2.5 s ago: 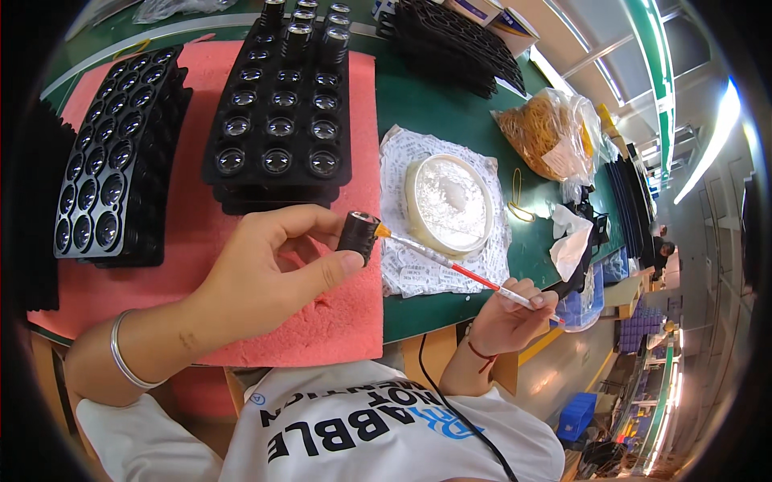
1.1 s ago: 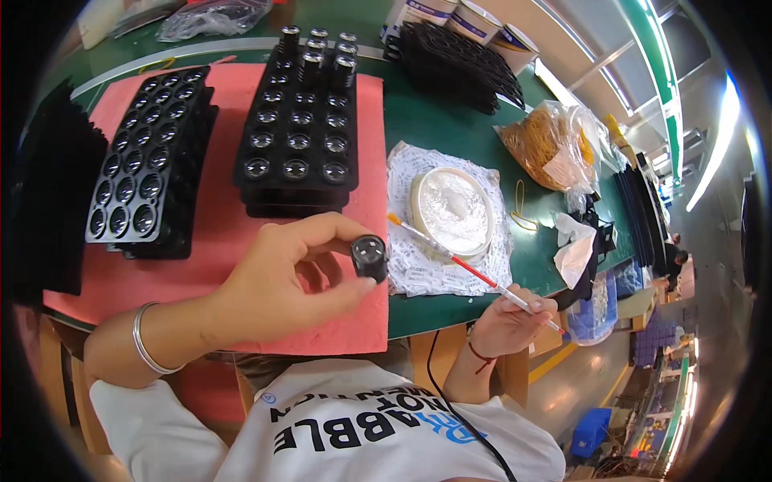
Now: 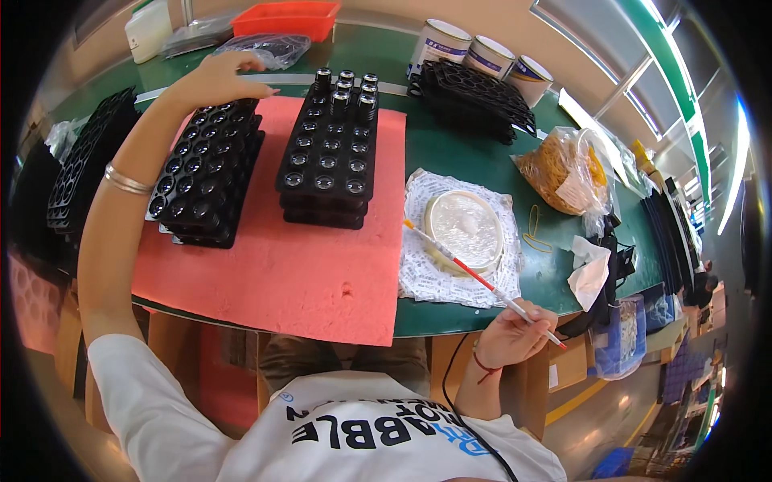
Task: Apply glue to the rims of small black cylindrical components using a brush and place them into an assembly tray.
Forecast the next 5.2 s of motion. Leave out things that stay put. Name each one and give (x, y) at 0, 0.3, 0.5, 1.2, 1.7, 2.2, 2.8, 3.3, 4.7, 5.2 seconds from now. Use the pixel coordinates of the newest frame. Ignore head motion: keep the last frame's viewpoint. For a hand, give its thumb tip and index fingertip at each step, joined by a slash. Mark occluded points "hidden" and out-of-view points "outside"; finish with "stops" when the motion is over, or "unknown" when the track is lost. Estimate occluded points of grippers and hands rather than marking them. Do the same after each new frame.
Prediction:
thin red and silver brush: (475, 276) (475, 275) (476, 269) (499, 281) (495, 294) (472, 301) (483, 303) (466, 299) (484, 280) (482, 281)
black cylindrical lens component: (323, 81) (324, 79) (317, 69) (369, 284) (367, 243) (366, 243) (366, 240) (364, 243) (200, 40) (223, 93)
left hand: (260, 89)/(255, 69) (317, 88)/(313, 71) (310, 79)/(306, 60) (350, 292)/(370, 275) (373, 266)/(365, 255) (374, 265)/(364, 254) (371, 263)/(366, 248) (372, 268)/(359, 252) (202, 58)/(201, 40) (223, 103)/(224, 98)
right hand: (553, 327)/(533, 315) (551, 328)/(531, 315) (550, 326)/(530, 311) (559, 339)/(540, 324) (558, 327)/(544, 321) (552, 333)/(529, 326) (558, 338)/(536, 331) (546, 334)/(527, 328) stops

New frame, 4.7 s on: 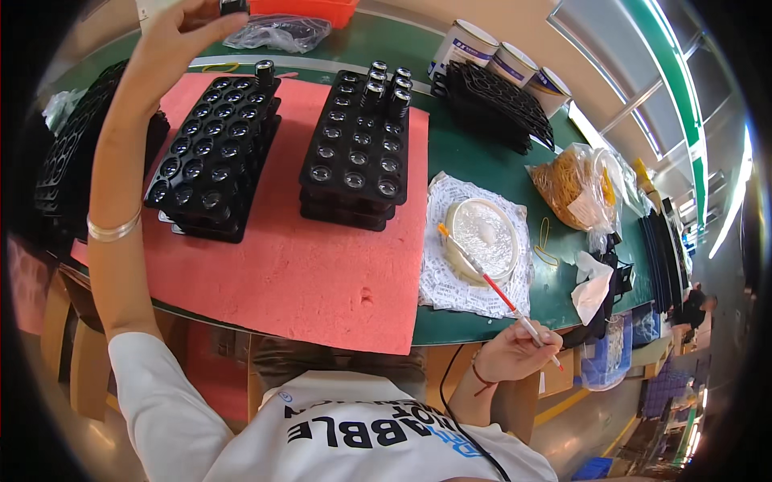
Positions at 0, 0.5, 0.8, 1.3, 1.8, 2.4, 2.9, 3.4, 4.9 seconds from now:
thin red and silver brush: (498, 290) (496, 291) (495, 291) (491, 290) (491, 286) (527, 289) (523, 288) (517, 292) (499, 305)
black cylindrical lens component: (233, 7) (243, 71) stops
black cylindrical lens component: (373, 98) (373, 98) (373, 98) (373, 98) (388, 172) (406, 274) (410, 272) (409, 260) (407, 246)
left hand: (230, 28)/(229, 9) (242, 82)/(242, 78) (239, 85)/(241, 80) (244, 56)/(247, 33) (370, 107)/(344, 89) (395, 288)/(403, 267) (399, 294)/(402, 272) (405, 281)/(403, 266) (409, 268)/(401, 255)
right hand: (559, 352)/(539, 337) (561, 352)/(538, 338) (560, 352)/(538, 337) (557, 354)/(538, 336) (555, 352)/(538, 332) (583, 346)/(565, 329) (589, 330)/(573, 324) (579, 332)/(559, 326) (570, 342)/(552, 332)

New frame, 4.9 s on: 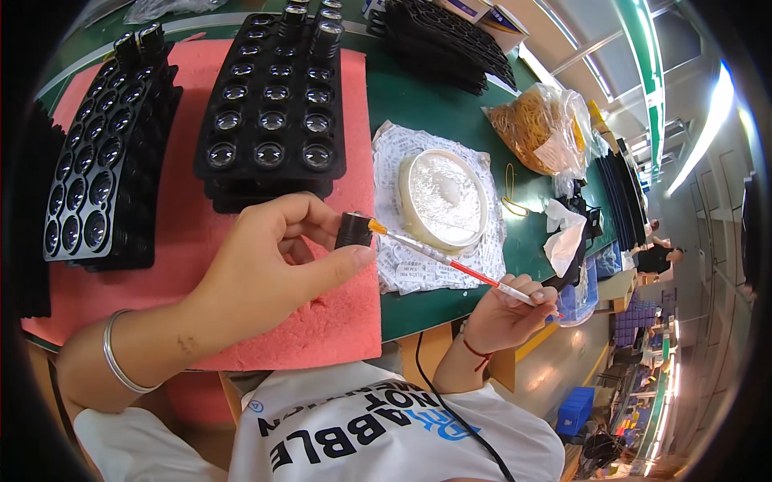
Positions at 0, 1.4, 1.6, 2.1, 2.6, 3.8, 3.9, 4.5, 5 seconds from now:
thin red and silver brush: (473, 274) (468, 266) (475, 259) (481, 244) (482, 245) (503, 247) (510, 259) (497, 254) (459, 272)
black cylindrical lens component: (355, 233) (355, 224) (387, 264) hidden (113, 57) hidden hidden (107, 53) (107, 53)
black cylindrical lens component: (293, 20) (293, 20) (293, 20) (293, 20) (293, 20) outside (392, 86) (339, 246) (336, 236)
left hand: (361, 260)/(347, 242) (357, 249)/(357, 224) (368, 298)/(374, 247) unknown
right hand: (559, 310)/(538, 301) (550, 315)/(535, 308) (549, 310)/(537, 311) (554, 302)/(531, 298) (555, 303)/(532, 297) (571, 313)/(552, 293) (576, 322)/(554, 302) (572, 291)/(555, 285) (554, 295)/(533, 290)

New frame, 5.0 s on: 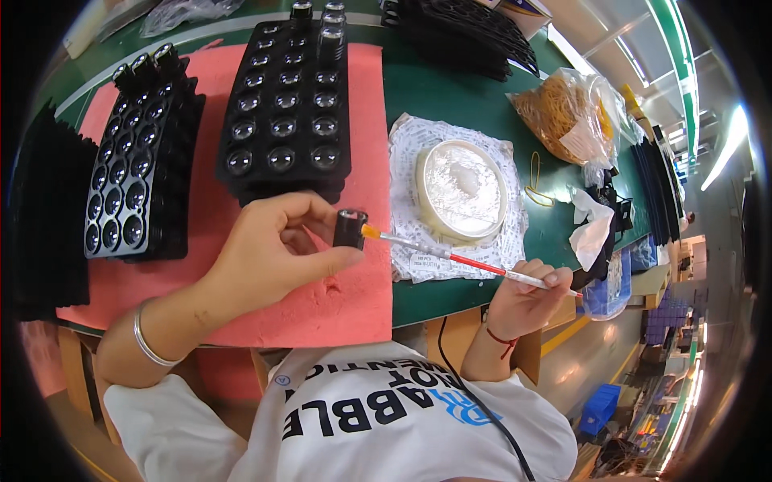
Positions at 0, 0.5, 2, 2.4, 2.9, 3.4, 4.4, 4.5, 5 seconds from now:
thin red and silver brush: (475, 264) (472, 261) (473, 254) (467, 266) (478, 256) (477, 247) (479, 244) (484, 239) (517, 258)
black cylindrical lens component: (350, 230) (350, 230) (350, 228) (350, 229) (352, 273) (154, 76) hidden hidden hidden
black cylindrical lens component: (330, 45) (330, 45) (330, 45) (330, 45) (330, 45) (330, 45) (328, 37) (348, 34) (374, 255)
left hand: (351, 260)/(340, 239) (352, 256)/(349, 229) (348, 253)/(359, 222) (345, 254)/(352, 226) (321, 281)/(332, 242) (156, 90)/(143, 82) (334, 47)/(305, 29) (354, 53)/(329, 30) (370, 272)/(379, 243)
right hand: (569, 292)/(548, 286) (564, 292)/(543, 285) (567, 297)/(546, 287) (564, 301)/(543, 294) (566, 303)/(543, 297) (562, 302)/(540, 293) (557, 308)/(540, 289) (561, 308)/(544, 288) (576, 318)/(556, 299)

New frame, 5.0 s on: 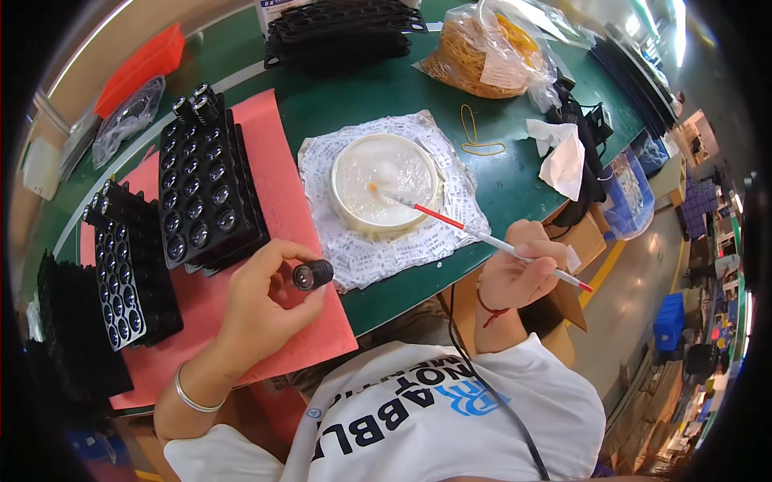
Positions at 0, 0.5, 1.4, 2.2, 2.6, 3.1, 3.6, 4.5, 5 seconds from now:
thin red and silver brush: (456, 224) (458, 226) (442, 219) (448, 230) (453, 220) (455, 210) (444, 215) (434, 218) (441, 217)
black cylindrical lens component: (312, 275) (295, 240) (299, 238) (301, 243) (299, 269) (77, 218) (99, 224) hidden hidden
black cylindrical lens component: (185, 111) (185, 111) (185, 111) (185, 111) (185, 111) (185, 111) (185, 111) (185, 111) (189, 153)
left hand: (316, 290)/(312, 264) (304, 259)/(299, 239) (308, 259)/(308, 235) (311, 264)/(311, 246) (302, 298)/(295, 258) (90, 218)/(81, 216) (108, 227)/(99, 229) (176, 123)/(159, 111) (201, 172)/(182, 147)
right hand: (551, 265)/(523, 250) (561, 236)/(533, 236) (551, 235)/(526, 231) (551, 234)/(526, 233) (553, 240)/(536, 241) (554, 236)/(534, 238) (553, 243)/(529, 238) (545, 251)/(521, 243) (551, 251)/(522, 237)

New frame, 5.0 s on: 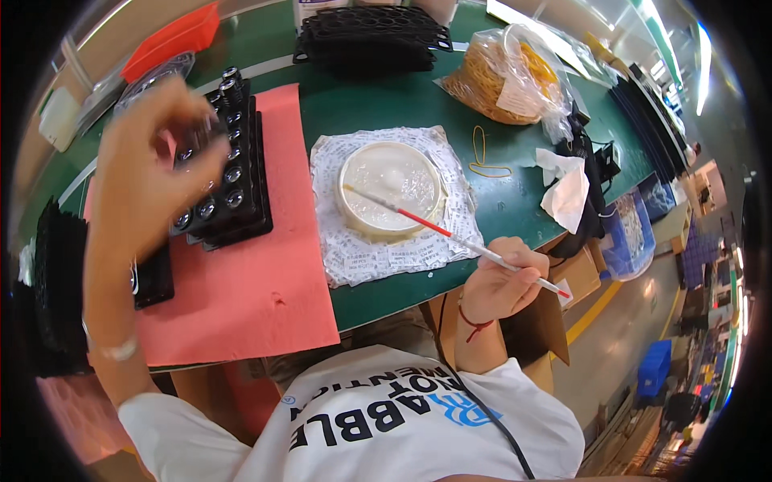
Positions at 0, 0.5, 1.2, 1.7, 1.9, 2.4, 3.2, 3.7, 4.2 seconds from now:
thin red and silver brush: (437, 229) (442, 217) (431, 255) (433, 245) (438, 263) (428, 257) (443, 235) (452, 225) (445, 227)
black cylindrical lens component: (207, 130) (306, 277) (304, 246) (304, 242) (303, 243) (308, 247) (129, 206) (104, 184) (101, 187)
left hand: (215, 150)/(201, 123) (301, 293)/(306, 270) (302, 266)/(300, 256) (299, 262)/(303, 246) (300, 262)/(298, 249) (299, 267)/(302, 249) (145, 238)/(123, 205) (106, 194)/(104, 183) (103, 199)/(103, 183)
right hand: (539, 275)/(512, 258) (546, 253)/(519, 246) (538, 262)/(510, 262) (540, 268)/(514, 265) (544, 270)/(516, 270) (536, 269)/(509, 269) (541, 272)/(520, 265) stops

